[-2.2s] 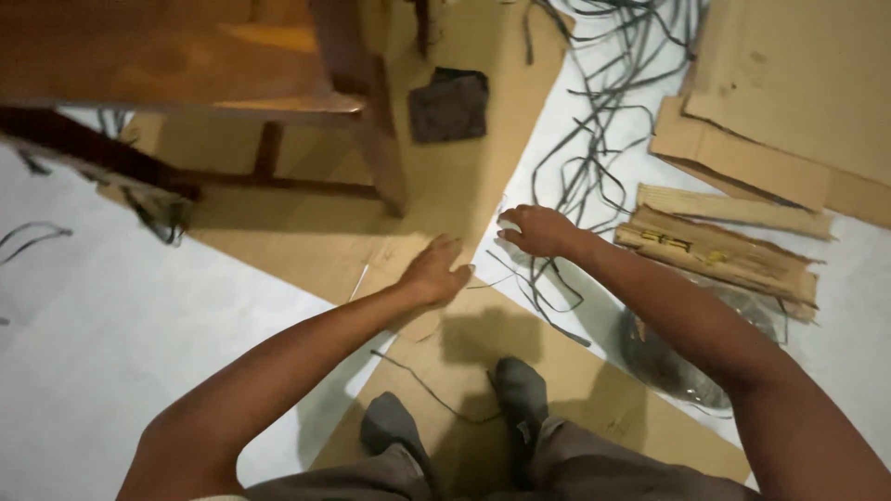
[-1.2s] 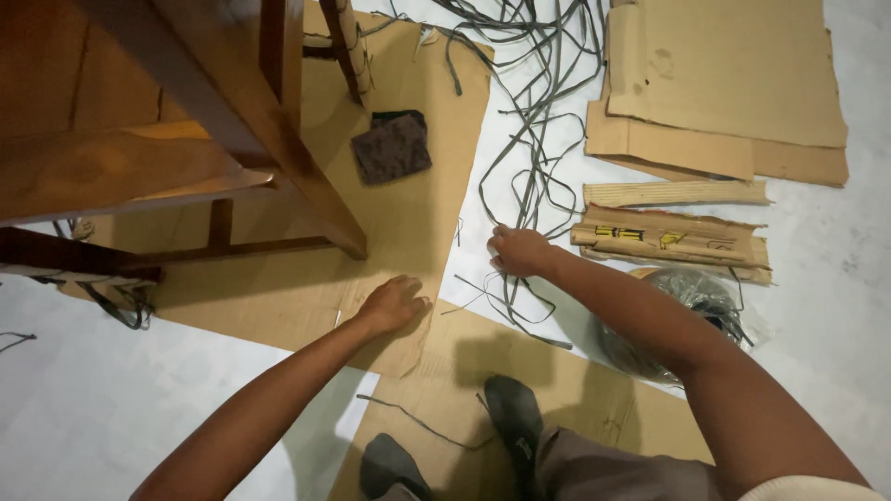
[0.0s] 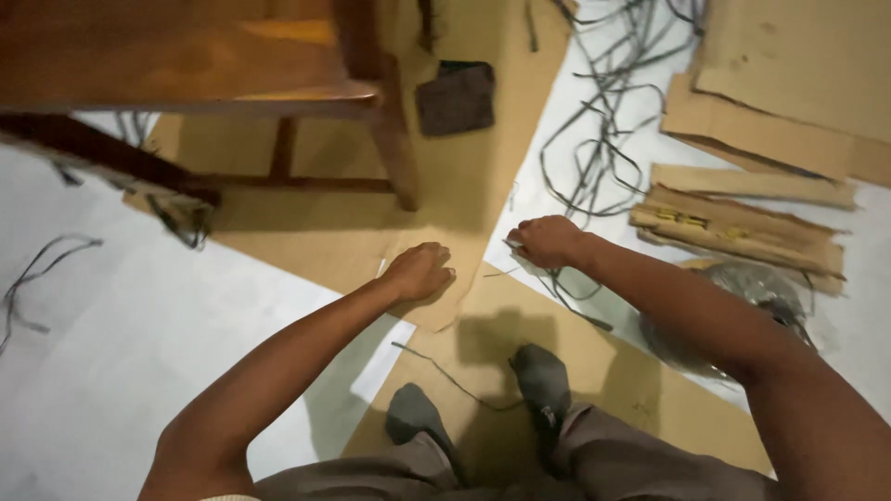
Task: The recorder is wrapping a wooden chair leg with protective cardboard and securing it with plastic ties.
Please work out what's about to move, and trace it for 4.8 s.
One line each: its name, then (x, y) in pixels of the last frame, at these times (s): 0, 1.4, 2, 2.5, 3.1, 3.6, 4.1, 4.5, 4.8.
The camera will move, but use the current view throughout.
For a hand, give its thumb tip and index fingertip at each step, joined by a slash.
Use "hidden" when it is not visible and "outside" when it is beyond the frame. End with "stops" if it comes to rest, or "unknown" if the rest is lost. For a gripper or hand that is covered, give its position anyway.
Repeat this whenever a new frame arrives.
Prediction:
wide folded cardboard piece: (738, 232) (770, 226) (704, 206) (730, 108) (528, 143) (456, 122) (422, 150) (404, 154) (397, 138)
left hand: (450, 274)/(448, 255) (484, 258)/(487, 245) (483, 259)/(485, 245) (499, 244)/(497, 231) (515, 149)/(528, 166) (482, 220)/(448, 164) (435, 222)/(405, 195) (430, 201)/(379, 182) (422, 192)/(370, 162)
right hand: (520, 251)/(517, 240) (698, 207)/(703, 170) (700, 198)/(719, 189) (721, 80)/(749, 72) (563, 227)/(526, 223) (517, 235)/(508, 191) (432, 200)/(438, 144) (412, 194)/(420, 133) (409, 176)/(417, 102)

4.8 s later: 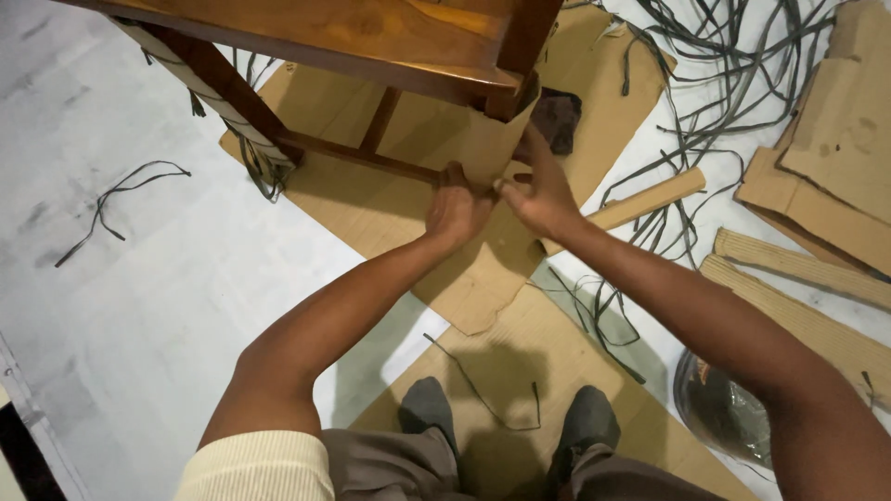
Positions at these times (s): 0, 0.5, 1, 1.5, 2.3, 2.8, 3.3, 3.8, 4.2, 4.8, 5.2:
wide folded cardboard piece: (494, 145) (495, 149) (485, 151) (486, 147) (486, 147) (486, 147) (486, 147) (486, 147) (486, 147) (478, 142) (471, 138)
narrow folded cardboard strip: (626, 210) (626, 210) (626, 210) (632, 210) (767, 283) (779, 271) stops
black plastic tie: hidden hidden hidden hidden hidden (638, 214) (619, 181) (529, 187) (592, 160) (523, 137) (516, 132)
left hand: (496, 201)/(453, 162) (493, 189)/(475, 187) (496, 191)/(466, 152) (467, 205)/(433, 193) (514, 260)/(510, 250) (517, 260)/(514, 252) (582, 197)/(581, 150) (523, 175)/(535, 192) (481, 178)/(449, 161) (471, 161)/(456, 109) (470, 150)/(450, 106)
right hand: (495, 182)/(521, 117) (460, 158)/(492, 111) (483, 179)/(495, 136) (585, 243)/(573, 234) (698, 263)/(697, 252) (626, 228)/(621, 215) (633, 163)/(619, 173) (548, 191)/(536, 185) (597, 156)/(593, 163) (512, 142)/(506, 105) (477, 143)/(481, 101)

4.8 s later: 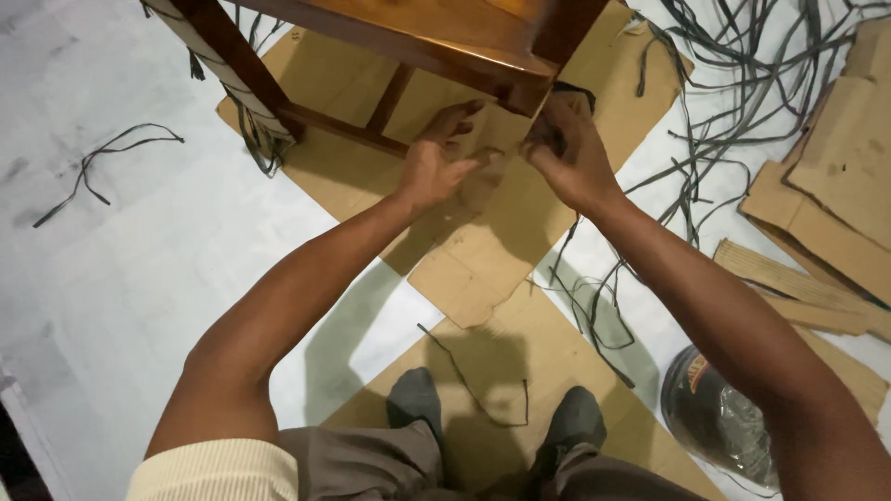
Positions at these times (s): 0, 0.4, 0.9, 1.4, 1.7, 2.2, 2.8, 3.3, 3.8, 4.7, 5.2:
wide folded cardboard piece: (494, 146) (486, 142) (479, 146) (501, 126) stops
black plastic tie: (543, 146) (536, 140) (501, 117) (492, 136) (497, 145) (497, 158) (486, 150) (488, 151) (493, 147) (496, 150) (484, 145)
left hand: (483, 165)/(472, 108) (484, 153)/(467, 105) (462, 113)/(466, 96) (486, 136)/(493, 144) (485, 143)/(493, 151) (486, 154)/(491, 155) (475, 154)/(480, 155) (490, 168)/(489, 171) (501, 196)/(493, 170) (489, 163)/(498, 168) (467, 143)/(479, 150)
right hand: (531, 151)/(528, 111) (494, 149)/(502, 103) (488, 143)/(502, 99) (493, 137)/(507, 102) (512, 158)/(530, 111) (512, 165)/(509, 156) (495, 155)/(495, 158) (488, 149)/(489, 162) (497, 155)/(498, 154) (511, 158)/(496, 155) (498, 156)/(489, 150)

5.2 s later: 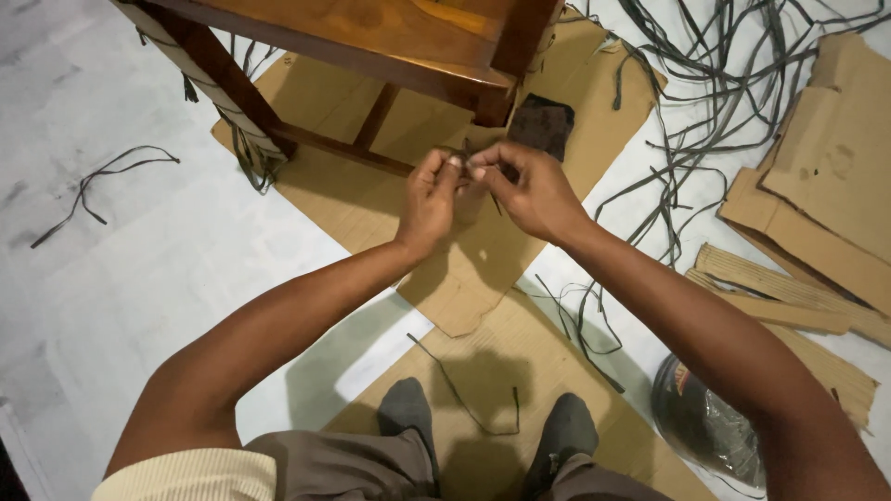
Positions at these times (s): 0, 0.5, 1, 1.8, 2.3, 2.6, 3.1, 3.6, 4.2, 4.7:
black plastic tie: (468, 164) (477, 159) (484, 166) (489, 164) (488, 164) (485, 171) (473, 168) (488, 158) (486, 168) (482, 160)
left hand: (452, 162)/(465, 169) (453, 166)/(465, 169) (483, 180)/(482, 202) (488, 165)/(494, 171) (479, 170)/(485, 172) (479, 187)/(487, 190) (451, 152)/(472, 176) (484, 163)/(482, 162) (481, 177)/(478, 177) (465, 176)/(460, 182)
right hand: (481, 174)/(472, 169) (508, 165)/(501, 156) (524, 178)/(505, 171) (526, 186)/(515, 180) (506, 179)/(500, 168) (496, 181)/(486, 170) (486, 178)/(486, 174) (496, 166)/(502, 177) (497, 180)/(495, 183) (506, 155)/(516, 147)

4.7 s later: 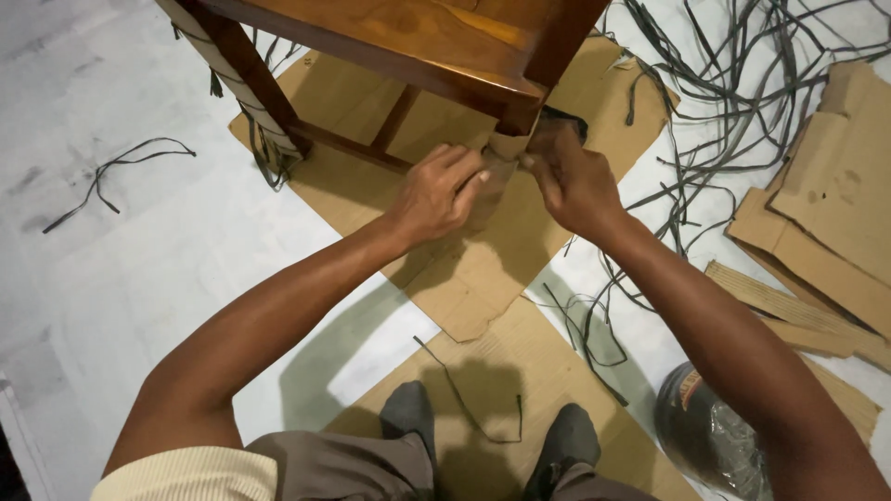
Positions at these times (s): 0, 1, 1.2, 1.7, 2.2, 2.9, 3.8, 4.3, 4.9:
left hand: (485, 174)/(480, 179) (500, 204)/(495, 203) (505, 192)/(496, 199) (498, 166)/(513, 155) (502, 165)/(503, 167) (495, 164)/(493, 163) (489, 160)/(494, 155) (493, 171)/(500, 163) (479, 151)/(476, 150)
right hand: (527, 154)/(537, 147) (520, 168)/(511, 161) (518, 182)/(501, 167) (523, 170)/(514, 162) (522, 167)/(527, 161) (521, 161)/(514, 154) (510, 182)/(508, 172) (513, 177)/(510, 168) (552, 171)/(552, 168)

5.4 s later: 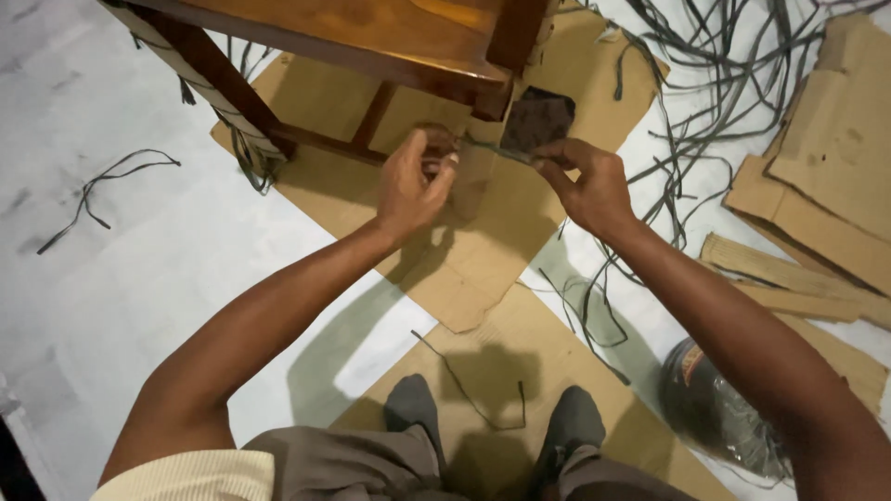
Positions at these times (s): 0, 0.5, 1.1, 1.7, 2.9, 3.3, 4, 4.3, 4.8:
black plastic tie: hidden hidden (634, 239) (657, 217) (528, 161) (523, 161) (505, 163) (501, 163) (483, 169)
left hand: (452, 156)/(448, 148) (508, 247)/(512, 237) (518, 281)/(520, 277) (524, 265)/(526, 264) (509, 181)/(489, 142) (506, 188)/(479, 129) (443, 145)/(451, 117) (445, 132)/(426, 152) (461, 168)/(465, 170)
right hand: (538, 166)/(539, 153) (608, 223)/(606, 221) (625, 258)/(621, 233) (646, 231)/(651, 221) (518, 148)/(517, 151) (517, 151)/(509, 138) (474, 166)/(486, 132) (474, 156)/(488, 126) (475, 164)/(484, 127)

